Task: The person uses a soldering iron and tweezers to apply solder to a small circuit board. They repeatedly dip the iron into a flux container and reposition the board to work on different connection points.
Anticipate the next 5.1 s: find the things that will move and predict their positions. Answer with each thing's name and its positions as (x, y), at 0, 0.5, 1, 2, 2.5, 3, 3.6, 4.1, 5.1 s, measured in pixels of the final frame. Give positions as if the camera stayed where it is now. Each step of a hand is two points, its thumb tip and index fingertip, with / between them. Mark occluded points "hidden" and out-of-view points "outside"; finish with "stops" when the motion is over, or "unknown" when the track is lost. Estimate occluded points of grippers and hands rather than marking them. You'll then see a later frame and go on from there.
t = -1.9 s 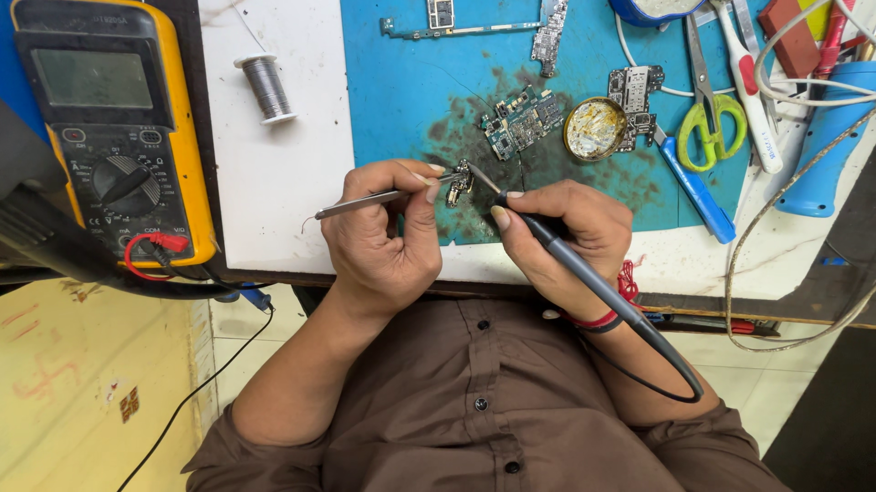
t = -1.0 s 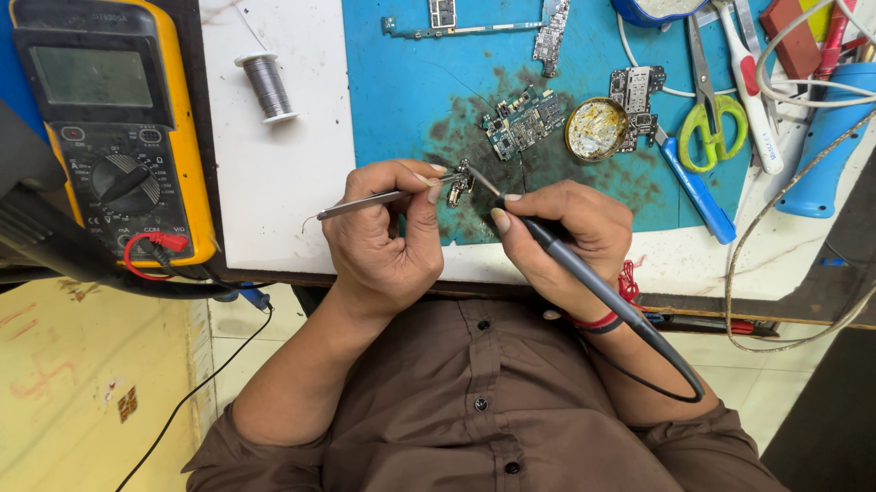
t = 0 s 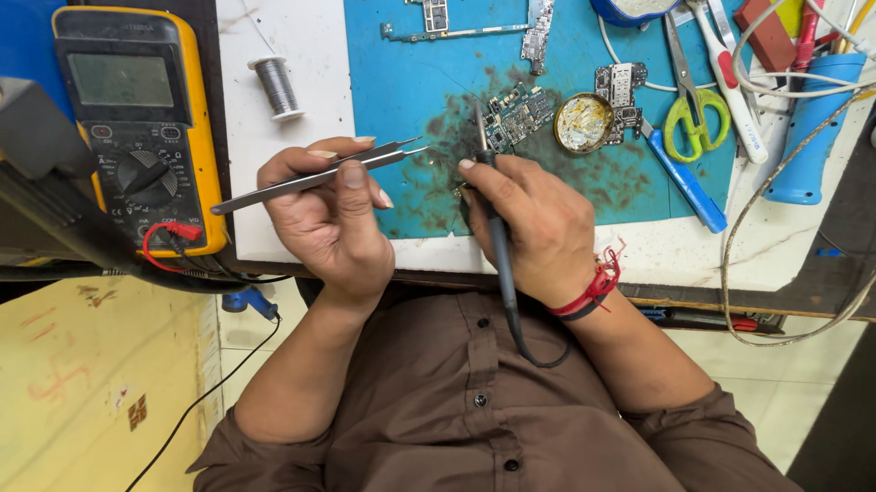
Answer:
grey soldering iron: (497, 225) (598, 224) (596, 221) (588, 256) (586, 255) (582, 251) (585, 247) (589, 265) (585, 264)
metal tweezers: (318, 178) hidden hidden (415, 208) (414, 205) (419, 202) (416, 222) (410, 225) (408, 223)
small dark circuit board: (464, 191) (474, 180) (474, 180) (481, 188) stops
left hand: (353, 162)/(327, 163) outside/(547, 10) outside/(553, 10) (460, 193)/(445, 187) (459, 191)/(444, 185) (460, 189)/(445, 183) (459, 204)/(441, 199) (453, 207)/(436, 202) (451, 204)/(434, 202)
right hand: (470, 196)/(469, 163) (563, 186)/(587, 154) (561, 184)/(585, 149) (542, 218)/(552, 214) (539, 214)/(550, 211) (534, 211)/(542, 210) (535, 216)/(546, 201) (541, 226)/(552, 221) (536, 226)/(548, 222)

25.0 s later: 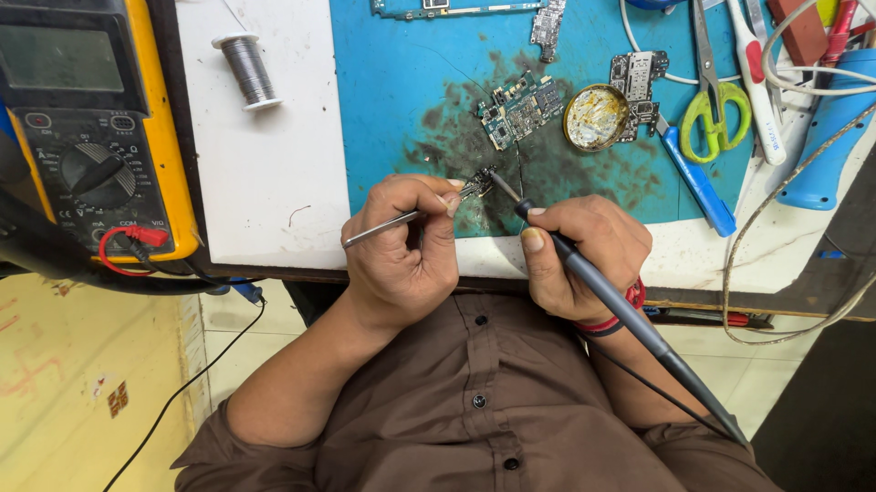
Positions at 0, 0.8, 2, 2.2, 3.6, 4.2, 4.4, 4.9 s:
grey soldering iron: (582, 268) (585, 267) (601, 261) (615, 245) (486, 183) (571, 222) (568, 228) (568, 235)
metal tweezers: (405, 219) (406, 219) (403, 215) (391, 204) (340, 181) (396, 180) (400, 188) (400, 196)
small dark circuit board: (480, 182) (481, 182) (479, 181) (479, 174) (447, 139) (463, 153) (462, 159) (460, 161)
left hand: (451, 197)/(433, 197) (452, 197)/(432, 196) (448, 195)/(430, 194) (440, 188)/(418, 188) (380, 178)/(365, 154) (438, 165)/(432, 157) (440, 174)/(433, 166) (443, 181)/(436, 174)
right hand: (527, 221)/(544, 217) (530, 219)/(547, 215) (548, 208)/(559, 204) (563, 193)/(571, 187) (457, 155)/(467, 121) (518, 183)/(530, 176) (515, 188)/(527, 186) (514, 197)/(524, 192)

